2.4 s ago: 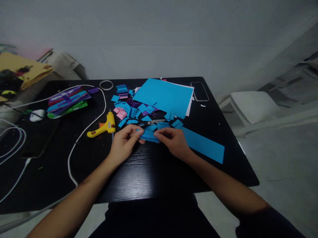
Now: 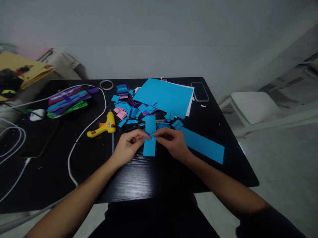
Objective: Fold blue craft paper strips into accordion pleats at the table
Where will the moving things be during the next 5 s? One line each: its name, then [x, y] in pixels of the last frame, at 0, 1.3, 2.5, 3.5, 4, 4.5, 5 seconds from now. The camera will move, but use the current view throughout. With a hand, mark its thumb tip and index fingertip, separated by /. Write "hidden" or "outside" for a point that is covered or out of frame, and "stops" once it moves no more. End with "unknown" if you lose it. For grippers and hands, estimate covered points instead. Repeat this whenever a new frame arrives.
small folded blue paper strip: [150, 136] [151, 135] [153, 135] [157, 131] [156, 133] [153, 134] [153, 136]
left hand: [146, 138]/[150, 140] [151, 140]/[149, 135] [151, 143]/[148, 135] [153, 141]/[151, 142] [151, 141]/[151, 141] [147, 137]/[147, 138] [149, 139]/[149, 139]

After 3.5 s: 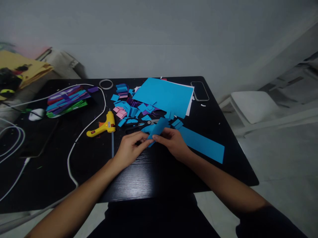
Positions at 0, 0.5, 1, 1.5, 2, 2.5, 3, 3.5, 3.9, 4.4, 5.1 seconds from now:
small folded blue paper strip: [157, 130] [156, 133] [153, 134] [153, 135] [152, 135] [151, 135] [151, 135] [152, 136] [151, 129] stops
left hand: [153, 141]/[151, 142] [151, 141]/[151, 141] [147, 137]/[147, 138] [149, 139]/[149, 138] [148, 138]/[148, 136] [149, 140]/[149, 136] [148, 138]/[150, 137] [148, 139]/[151, 138] [149, 139]/[148, 138] [149, 137]/[146, 134] [149, 135]/[146, 132]
right hand: [152, 137]/[151, 134] [152, 137]/[152, 136] [151, 139]/[152, 135] [151, 140]/[154, 136] [153, 137]/[153, 134] [152, 140]/[152, 136] [154, 139]/[152, 135] [155, 138]/[152, 135] [153, 139]/[153, 137] [154, 136]/[157, 134] [153, 136]/[157, 127]

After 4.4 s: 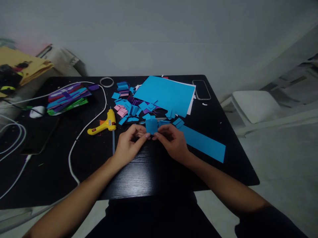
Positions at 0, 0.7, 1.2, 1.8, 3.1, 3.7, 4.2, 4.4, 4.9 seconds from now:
small folded blue paper strip: [152, 127] [152, 126] [154, 136] [155, 137] [154, 143] [152, 142] stops
left hand: [150, 135]/[146, 133] [150, 133]/[146, 130] [149, 137]/[147, 135] [154, 145]/[151, 130] [151, 139]/[151, 136] [152, 138]/[151, 138] [151, 137]/[150, 137] stops
right hand: [155, 134]/[158, 133] [154, 134]/[158, 125] [153, 136]/[154, 125] [154, 137]/[155, 133] [153, 136]/[153, 136] stops

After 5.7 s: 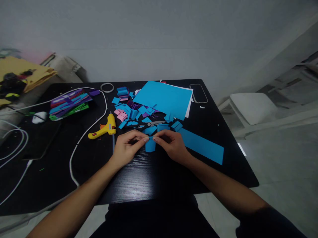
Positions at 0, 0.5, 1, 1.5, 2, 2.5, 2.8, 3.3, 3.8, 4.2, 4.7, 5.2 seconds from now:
small folded blue paper strip: [151, 144] [149, 146] [150, 145] [152, 142] [149, 144] [150, 144] [150, 143] [150, 141] [152, 137] [155, 137] [153, 137] [148, 142]
left hand: [149, 139]/[148, 139] [150, 140]/[149, 141] [148, 138]/[148, 140] [150, 139]/[147, 141] [150, 136]/[147, 144] [152, 140]/[148, 145] [152, 141]/[148, 145] [152, 141]/[147, 146] [143, 132]/[151, 144] [151, 142]/[147, 137] [152, 141]/[149, 141] [147, 140]/[149, 139]
right hand: [153, 138]/[153, 139] [151, 140]/[152, 141] [152, 138]/[153, 139] [154, 134]/[156, 136] [153, 140]/[153, 134] [153, 139]/[151, 133] [153, 140]/[151, 134] [152, 142]/[150, 132] [154, 138]/[153, 135] [152, 139]/[155, 140] [152, 139]/[156, 140] [154, 139]/[152, 137]

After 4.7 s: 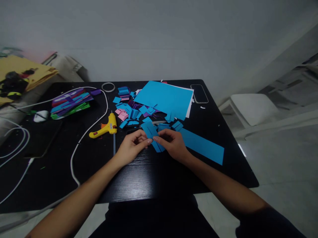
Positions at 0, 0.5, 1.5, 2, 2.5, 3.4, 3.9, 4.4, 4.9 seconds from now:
small folded blue paper strip: [154, 136] [149, 142] [153, 137] [155, 137] [154, 139] [152, 141] [152, 142] [154, 140] [155, 137]
right hand: [153, 138]/[156, 140] [154, 139]/[153, 137] [152, 139]/[157, 129] [153, 138]/[155, 136] [152, 140]/[155, 137] [150, 141]/[152, 138] [150, 142]/[155, 134] stops

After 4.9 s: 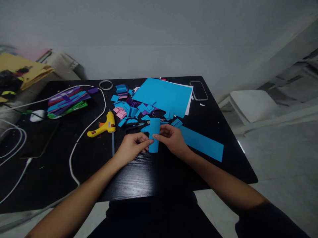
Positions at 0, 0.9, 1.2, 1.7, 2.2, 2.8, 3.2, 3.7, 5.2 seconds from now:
small folded blue paper strip: [154, 136] [156, 137] [156, 137] [156, 135] [162, 127] [165, 124] [165, 123] [167, 120] [160, 125]
black-handled scissors: [146, 123] [146, 123] [146, 123] [146, 123] [146, 123] [141, 112] [135, 109] [138, 122] [148, 131]
left hand: [154, 141]/[150, 145] [155, 141]/[150, 147] [155, 141]/[151, 144] [149, 136]/[149, 142] [133, 129]/[134, 125] [133, 125]/[128, 123] [134, 127]/[128, 128] [132, 134]/[125, 135] [136, 140]/[130, 141]
right hand: [152, 136]/[155, 131] [152, 138]/[157, 132] [153, 137]/[159, 132] [154, 135]/[156, 131] [157, 126]/[158, 125] [161, 122]/[161, 121] [162, 121]/[164, 120] [165, 118]/[167, 117] [160, 125]/[159, 121]

